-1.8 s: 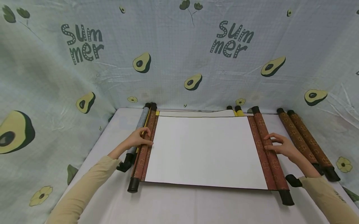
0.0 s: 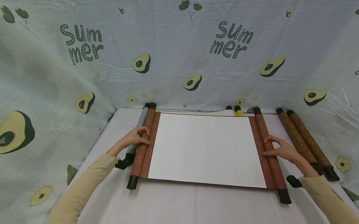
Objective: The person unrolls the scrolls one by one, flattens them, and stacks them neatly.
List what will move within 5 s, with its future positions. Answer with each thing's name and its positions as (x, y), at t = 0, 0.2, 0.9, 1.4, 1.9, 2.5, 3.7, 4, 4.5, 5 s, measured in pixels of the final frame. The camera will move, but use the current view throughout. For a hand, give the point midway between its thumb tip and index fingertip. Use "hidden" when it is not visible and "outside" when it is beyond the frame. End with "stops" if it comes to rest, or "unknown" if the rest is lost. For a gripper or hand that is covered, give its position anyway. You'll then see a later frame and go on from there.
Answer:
brown patterned scroll with black ends: (205, 147) (207, 146) (208, 139) (211, 130) (208, 129) (205, 131) stops
left hand: (147, 139) (147, 138) (150, 128) (153, 121) (152, 122) (150, 123) (152, 152) (150, 160) stops
right hand: (261, 148) (262, 147) (264, 138) (264, 129) (260, 125) (254, 129) (262, 154) (262, 159) stops

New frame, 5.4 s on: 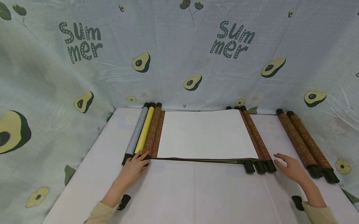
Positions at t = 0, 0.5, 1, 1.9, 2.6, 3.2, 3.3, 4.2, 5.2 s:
brown patterned scroll with black ends: (304, 142) (304, 142) (303, 142) (305, 142) (297, 144) (291, 146) (291, 146) (263, 135) (215, 141)
left hand: (147, 164) (157, 166) (174, 182) (174, 184) (169, 183) (169, 182) unknown
right hand: (272, 158) (293, 149) (293, 146) (299, 150) (293, 154) (290, 156) (289, 156) (264, 149) (218, 154)

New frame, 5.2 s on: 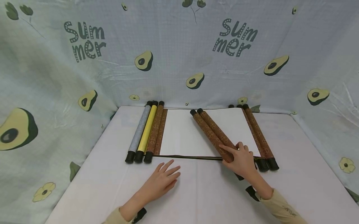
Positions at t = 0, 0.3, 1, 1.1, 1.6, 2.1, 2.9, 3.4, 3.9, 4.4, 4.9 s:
brown patterned scroll with black ends: (217, 139) (210, 142) (202, 145) (201, 146) (196, 149) stops
left hand: (176, 178) (178, 178) (186, 174) (188, 172) (184, 154) (181, 148) (179, 138) (180, 138) (183, 139) (185, 138) (190, 144)
right hand: (220, 153) (212, 154) (201, 160) (199, 161) (190, 163) (191, 162) (203, 139) (202, 142) (199, 142) stops

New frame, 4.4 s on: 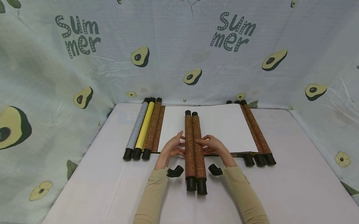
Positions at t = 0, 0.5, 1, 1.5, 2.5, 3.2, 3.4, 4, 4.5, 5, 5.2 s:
brown patterned scroll with black ends: (194, 146) (193, 145) (194, 145) (195, 144) (197, 143) (198, 141) (197, 142) (201, 144) stops
left hand: (183, 135) (188, 141) (189, 141) (189, 140) (186, 138) (185, 132) (186, 134) (190, 138) (188, 138) stops
right hand: (196, 141) (197, 139) (195, 136) (196, 137) (204, 132) (206, 127) (204, 130) (206, 135) (209, 133) stops

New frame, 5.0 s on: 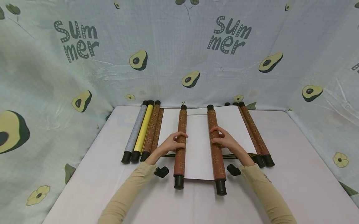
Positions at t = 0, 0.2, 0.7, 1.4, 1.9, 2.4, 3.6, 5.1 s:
left hand: (184, 141) (184, 142) (182, 142) (180, 141) (180, 141) (181, 141) (178, 140) (170, 141)
right hand: (208, 135) (208, 137) (210, 138) (213, 137) (215, 137) (215, 139) (220, 140) (226, 139)

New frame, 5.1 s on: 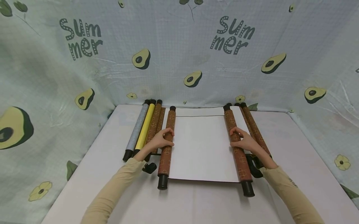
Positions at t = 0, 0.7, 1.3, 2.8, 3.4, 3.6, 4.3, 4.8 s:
left hand: (172, 140) (170, 140) (170, 140) (166, 140) (165, 138) (164, 138) (162, 137) (161, 137)
right hand: (227, 139) (230, 141) (232, 140) (238, 139) (241, 139) (241, 139) (242, 141) (244, 140)

